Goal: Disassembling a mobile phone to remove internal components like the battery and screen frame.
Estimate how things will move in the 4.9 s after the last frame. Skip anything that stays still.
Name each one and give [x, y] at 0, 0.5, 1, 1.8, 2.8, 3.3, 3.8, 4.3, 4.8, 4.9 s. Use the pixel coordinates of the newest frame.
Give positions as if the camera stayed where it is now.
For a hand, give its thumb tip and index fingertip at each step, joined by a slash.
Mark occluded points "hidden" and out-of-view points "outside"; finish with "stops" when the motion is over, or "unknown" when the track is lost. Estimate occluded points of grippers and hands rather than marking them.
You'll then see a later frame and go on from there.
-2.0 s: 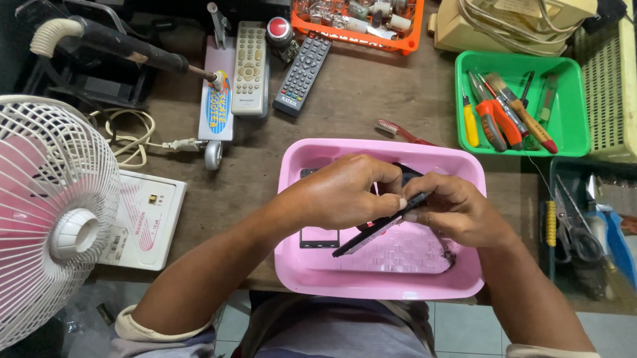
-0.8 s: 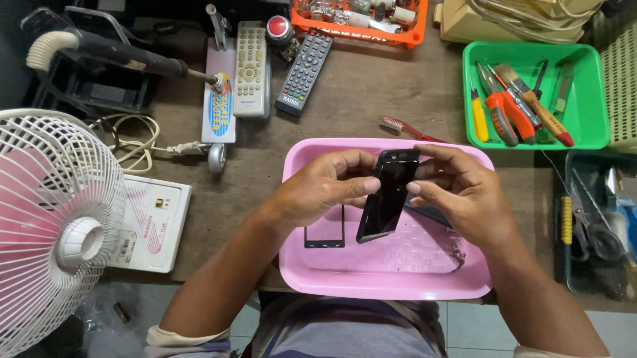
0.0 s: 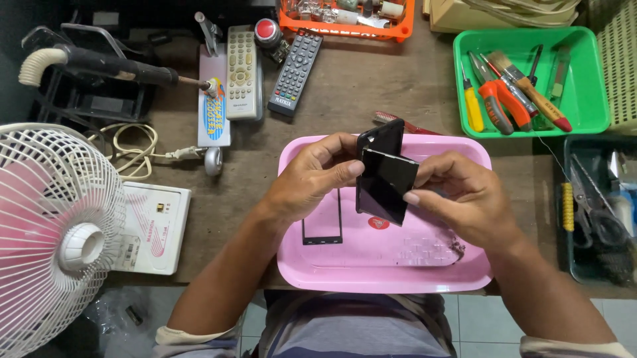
black smartphone with loose display: [384, 174] [384, 172] [379, 179] [379, 204] [377, 206] [380, 209] [383, 214] stops
left hand: [364, 164]/[373, 148] [360, 161]/[371, 148] [352, 159]/[356, 144] [365, 174]/[374, 161] [363, 168]/[362, 167] [364, 173]/[367, 172] [367, 179]/[365, 179] [370, 180]/[366, 178] stops
right hand: [415, 198]/[418, 175] [424, 191]/[421, 161] [415, 171]/[413, 155] [382, 169]/[373, 167] [376, 172]/[373, 174] [379, 176]/[371, 177] [379, 179]/[372, 178] [382, 183]/[372, 176] stops

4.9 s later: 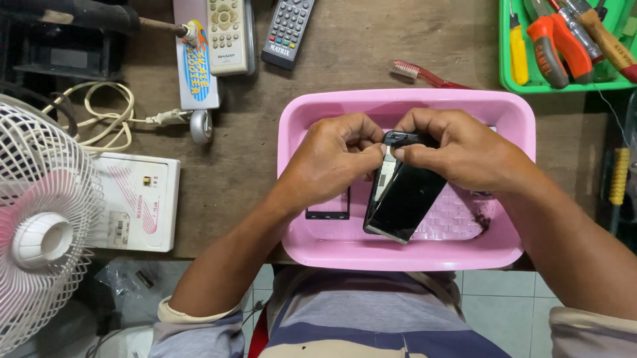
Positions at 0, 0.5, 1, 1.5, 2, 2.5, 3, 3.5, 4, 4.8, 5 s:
black smartphone with loose display: [402, 188] [401, 188] [398, 182] [395, 183] [393, 181] [395, 183] [395, 176] [393, 178] [392, 179] [387, 185] [388, 185]
small red screwdriver: [577, 32] [577, 32] [577, 32] [577, 32] [577, 32] outside [447, 161] [418, 174] [415, 177] stops
left hand: [390, 150]/[386, 147] [385, 150]/[385, 145] [373, 143]/[373, 134] [372, 141]/[374, 143] [372, 142]/[375, 138] [378, 141]/[376, 136] [376, 139]/[375, 135] [375, 142]/[374, 138] [375, 143]/[374, 137] [373, 148]/[376, 144] [374, 147]/[377, 145]
right hand: [396, 155]/[391, 147] [395, 154]/[391, 147] [414, 125]/[414, 101] [566, 13]/[563, 32] [589, 16]/[572, 16] [597, 17]/[600, 25] [461, 176]/[450, 143] [441, 186]/[432, 154] [438, 186]/[432, 155] [437, 194]/[424, 166] [441, 190]/[427, 165]

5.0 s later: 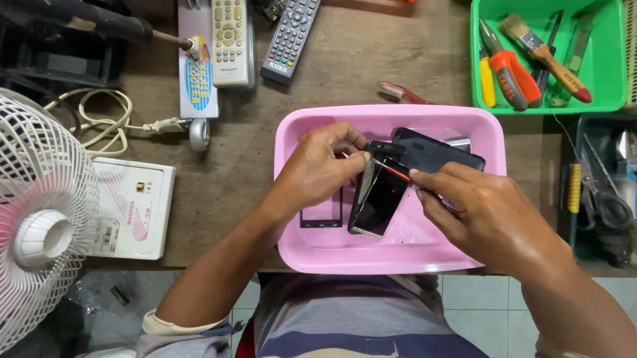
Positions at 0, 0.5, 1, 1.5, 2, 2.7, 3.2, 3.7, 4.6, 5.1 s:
black smartphone with loose display: [377, 192] [379, 192] [379, 192] [375, 191] [374, 192] [392, 188] [402, 209] [406, 209] [366, 206] [369, 216]
small red screwdriver: [408, 179] [406, 179] [401, 167] [387, 167] [395, 172] [445, 165] [452, 180] [438, 143] [487, 165] [471, 160]
left hand: [364, 157]/[367, 155] [367, 158]/[369, 155] [366, 159]/[369, 155] [361, 157]/[366, 155] [361, 159]/[365, 157] [370, 147]/[368, 145] [409, 199]/[410, 157] [417, 198]/[402, 151] [370, 163]/[386, 163] [372, 175]/[385, 177]
right hand: [425, 197]/[412, 174] [422, 201]/[416, 175] [426, 188]/[431, 178] [439, 187]/[418, 174] [422, 191]/[409, 168] [435, 184]/[438, 175] [413, 188]/[405, 172] [421, 181]/[401, 164] [429, 185]/[419, 167] [415, 190]/[405, 161]

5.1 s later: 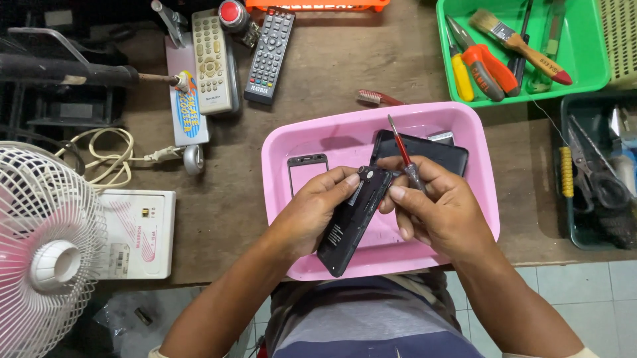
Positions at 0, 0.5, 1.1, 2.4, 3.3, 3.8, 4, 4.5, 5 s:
black smartphone with loose display: [354, 220] [355, 222] [354, 226] [351, 226] [351, 218] [345, 214] [339, 213] [328, 207] [329, 204]
small red screwdriver: [407, 160] [406, 159] [403, 162] [392, 171] [395, 171] [432, 152] [416, 171] [349, 202] [346, 199]
left hand: [354, 180]/[368, 181] [359, 182]/[375, 184] [364, 187]/[365, 180] [359, 187]/[363, 177] [364, 193]/[357, 167] [352, 190]/[354, 182] [343, 179]/[357, 169] [328, 173]/[331, 170] [329, 176]/[337, 166]
right hand: [392, 191]/[382, 164] [388, 196]/[381, 166] [392, 205]/[385, 173] [383, 211]/[377, 174] [389, 206]/[381, 170] [449, 170]/[463, 131] [444, 189]/[443, 163] [398, 219]/[381, 194] [392, 216]/[376, 189]

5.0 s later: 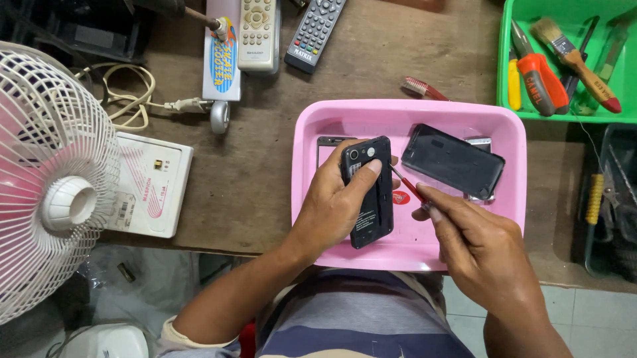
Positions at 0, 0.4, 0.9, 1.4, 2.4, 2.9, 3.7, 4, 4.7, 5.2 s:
black smartphone with loose display: [368, 192] [364, 182] [365, 182] [368, 184] [367, 189] [366, 197] [391, 183] [417, 148] [404, 144] [402, 154]
small red screwdriver: [414, 190] [407, 185] [413, 183] [417, 183] [464, 166] [544, 167] [549, 192] stops
left hand: [376, 162]/[382, 154] [375, 161]/[382, 147] [375, 162]/[383, 147] [378, 166]/[386, 151] [378, 160]/[394, 158] [378, 166]/[390, 166] [403, 138]/[420, 150] [413, 153]/[383, 121] [394, 86]/[422, 102] [389, 98]/[421, 115]
right hand: [432, 215]/[418, 185] [420, 214]/[406, 181] [431, 204]/[409, 179] [436, 204]/[413, 179] [471, 191]/[463, 156] [547, 186]/[551, 173] [409, 220]/[407, 218] [423, 190]/[432, 183] [439, 133]/[445, 93] [430, 144]/[440, 120]

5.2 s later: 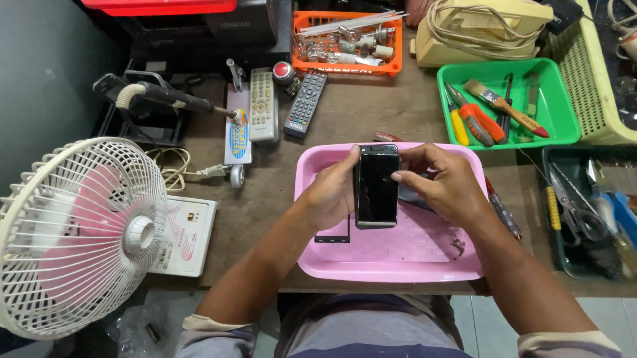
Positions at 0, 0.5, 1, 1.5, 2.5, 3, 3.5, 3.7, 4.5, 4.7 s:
left hand: [358, 146]/[387, 156] [356, 147]/[383, 160] [363, 150]/[374, 164] [364, 151]/[377, 157] [357, 153]/[364, 166] [361, 160]/[368, 167] [370, 175]/[377, 160] [371, 174]/[381, 162] [374, 179]/[384, 167] [375, 182]/[382, 170]
right hand: [397, 176]/[400, 157] [405, 188]/[416, 172] [405, 213]/[408, 206] [405, 218]/[408, 220] [400, 223]/[396, 219] [399, 224]/[391, 217] [405, 196]/[411, 189] [406, 183]/[412, 169] [405, 181]/[399, 175] [404, 183]/[398, 180]

